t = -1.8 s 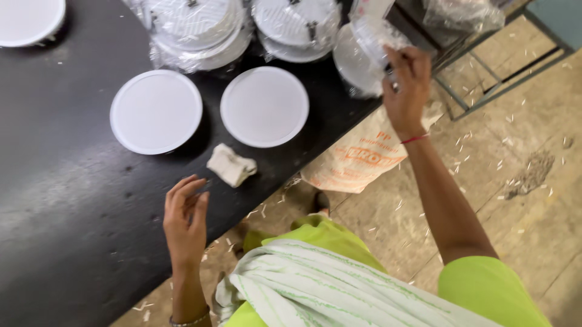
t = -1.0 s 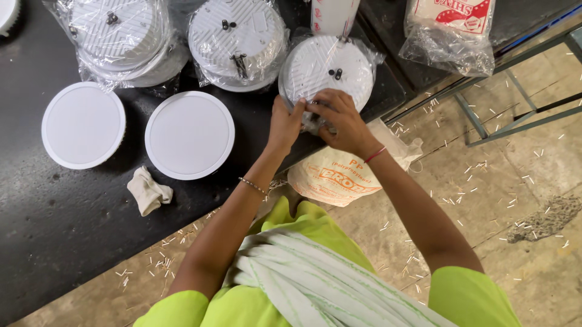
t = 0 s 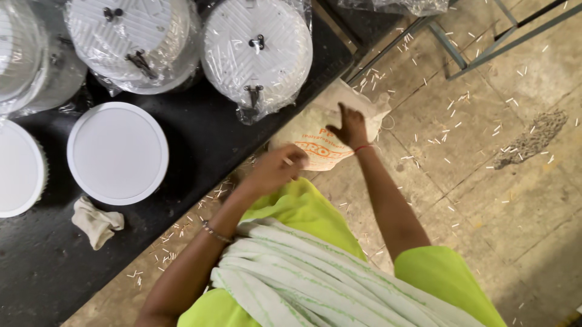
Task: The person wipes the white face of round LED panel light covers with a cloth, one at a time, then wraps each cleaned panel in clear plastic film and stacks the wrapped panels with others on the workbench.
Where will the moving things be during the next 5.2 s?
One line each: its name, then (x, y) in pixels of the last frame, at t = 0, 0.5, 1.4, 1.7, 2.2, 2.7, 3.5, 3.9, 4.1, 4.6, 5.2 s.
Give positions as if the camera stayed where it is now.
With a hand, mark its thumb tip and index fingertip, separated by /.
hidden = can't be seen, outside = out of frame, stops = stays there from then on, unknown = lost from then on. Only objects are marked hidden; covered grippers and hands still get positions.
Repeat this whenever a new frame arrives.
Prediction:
round white LED panel: (14, 168) (14, 168) (14, 168) (14, 168) (14, 168) (14, 168) (14, 168) (14, 168) (14, 168) (0, 162) (29, 138)
clear plastic bag: hidden hidden hidden hidden (363, 136) (78, 221) (9, 292) outside outside outside outside
white sack with orange print: (327, 132) (325, 164) (361, 170) (336, 149) outside stops
left hand: (299, 158)/(300, 153) (311, 155)/(319, 148) (318, 162)/(349, 139) (312, 137)/(333, 99) (313, 165)/(283, 93) (43, 228)/(54, 225) outside outside (3, 312)/(1, 311) outside outside
right hand: (326, 120)/(337, 98) (327, 199)/(322, 194) (331, 143)/(334, 143) (333, 128)/(331, 123) (397, 125)/(399, 130) (152, 216)/(139, 190) (40, 232)/(50, 221) (53, 309)/(28, 306) (46, 275)/(11, 268) (39, 198)/(12, 187) (9, 95)/(25, 102)

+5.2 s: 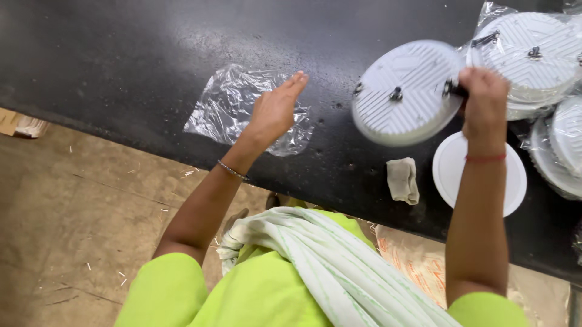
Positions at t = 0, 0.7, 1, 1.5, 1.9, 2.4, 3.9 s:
round white LED panel: (407, 93) (317, 141) (318, 133) (294, 106) (294, 103) (320, 160) (323, 165)
clear plastic bag: (247, 109) (255, 102) (280, 99) (297, 113) (296, 110) (324, 138) (332, 159)
left hand: (279, 107)/(303, 76) (321, 141)/(332, 110) (340, 149)/(358, 115) (285, 164)/(303, 120) (302, 131)/(309, 112) (309, 143)/(311, 125) (327, 138)/(331, 118)
right hand: (457, 78)/(454, 88) (363, 149)/(354, 139) (361, 147)/(354, 135) (333, 124)/(330, 112) (331, 120)/(323, 109) (357, 125)/(348, 120) (337, 130)/(335, 118)

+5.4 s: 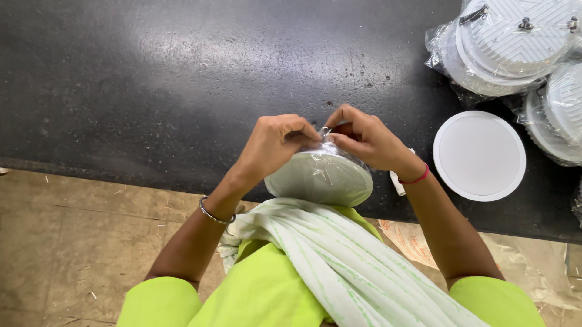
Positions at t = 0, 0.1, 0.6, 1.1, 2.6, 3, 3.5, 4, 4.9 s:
round white LED panel: (318, 175) (316, 174) (324, 183) outside outside stops
clear plastic bag: (321, 166) (319, 165) (329, 178) outside outside stops
clear plastic bag: hidden hidden hidden hidden hidden hidden hidden outside (494, 184)
white sack with orange print: (509, 263) (509, 263) (509, 263) (509, 263) (502, 282) (493, 293) (471, 299) (533, 275) (488, 256)
left hand: (312, 142)/(317, 135) (308, 143)/(315, 137) (321, 135)/(321, 127) (327, 124)/(324, 104) (502, 272)/(516, 271) (495, 270)/(530, 279) (511, 297)/(551, 305) (534, 266)/outside (447, 152)/(450, 151)
right hand: (332, 137)/(329, 129) (330, 141)/(329, 134) (327, 170)/(337, 157) outside (476, 278)/(476, 272) (469, 301)/(466, 295) (464, 262)/(473, 256) outside (559, 187)/(576, 174)

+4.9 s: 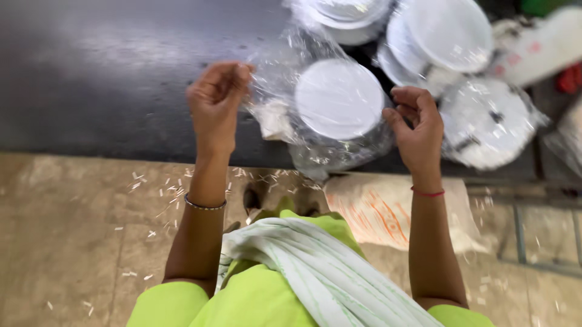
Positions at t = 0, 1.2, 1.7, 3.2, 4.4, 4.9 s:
round white LED panel: (339, 99) (339, 99) (341, 91) (239, 110) (200, 67) (215, 86)
clear plastic bag: (314, 104) (211, 48) (204, 59) (191, 67) (211, 77) (226, 62)
small folded white cloth: (275, 120) (275, 120) (275, 120) (275, 120) (275, 120) (322, 96)
left hand: (245, 69)/(246, 67) (155, 63)/(157, 63) (178, 62)/(173, 80) (230, 141)/(262, 109) (211, 101)/(210, 79) (199, 77)/(199, 56)
right hand: (386, 108)/(396, 93) (254, 100)/(274, 85) (322, 121)/(329, 100) (285, 110)/(277, 110) (245, 105)/(246, 93) (313, 111)/(312, 96)

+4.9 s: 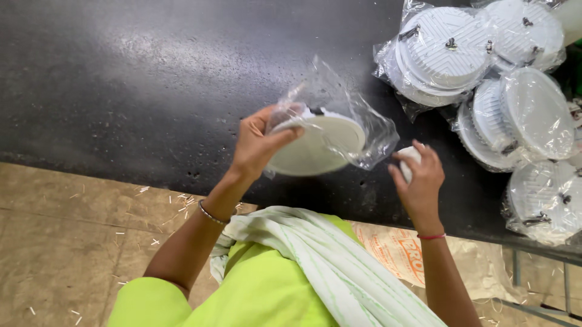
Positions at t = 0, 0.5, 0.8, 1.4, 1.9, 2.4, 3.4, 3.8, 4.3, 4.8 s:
round white LED panel: (314, 143) (326, 176) (330, 176) (334, 176) (332, 175) (332, 175) (330, 174) (327, 175) (328, 178) (371, 175)
clear plastic bag: (329, 120) (338, 158) (346, 164) (349, 168) (349, 169) (346, 171) (335, 170) (332, 170) (330, 173) (370, 174)
small folded white cloth: (408, 161) (432, 158) stops
left hand: (300, 131)/(299, 108) (319, 148)/(321, 143) (327, 147)/(329, 137) (334, 144)/(343, 136) (344, 143)/(342, 123) (314, 145)/(342, 144) (345, 138)/(346, 133) (338, 144)/(337, 137) (334, 147)/(331, 144) (331, 130)/(333, 123)
right hand: (389, 168)/(391, 155) (349, 148)/(337, 139) (343, 154)/(331, 137) (350, 141)/(347, 120) (354, 152)/(347, 136) (371, 147)/(351, 145) (370, 148)/(352, 145) (356, 148)/(349, 148) (352, 155)/(348, 135) (399, 183)/(394, 156)

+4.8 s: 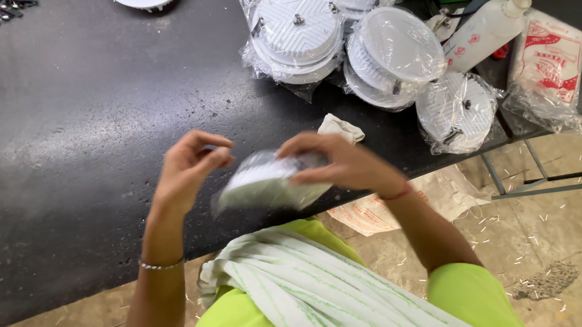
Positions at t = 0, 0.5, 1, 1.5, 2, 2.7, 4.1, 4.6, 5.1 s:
round white LED panel: (273, 182) (403, 13) (393, 32) stops
round white LED panel: (144, 3) (144, 3) (144, 3) (144, 3) outside (210, 136) (217, 142) stops
clear plastic bag: (271, 182) (405, 15) (396, 34) stops
small folded white cloth: (341, 130) (341, 130) (341, 130) (341, 130) (341, 130) (332, 136) hidden (506, 59) hidden
white plastic bottle with red print: (484, 35) (484, 35) (484, 35) (484, 35) (484, 35) (484, 35) (510, 18) (566, 21) (479, 30)
left hand: (225, 154)/(224, 147) (240, 165)/(240, 161) (243, 154)/(244, 151) (162, 29)/(147, 27) outside (194, 177)/(167, 154) (223, 205)/(188, 198) (235, 191)/(201, 181) (206, 211)/(172, 202)
right hand: (297, 178)/(285, 154) (386, 55)/(390, 37) (381, 66)/(385, 52) (378, 97)/(379, 91) (361, 182)/(361, 174) (335, 141)/(341, 133) outside (525, 44)/(525, 31) outside

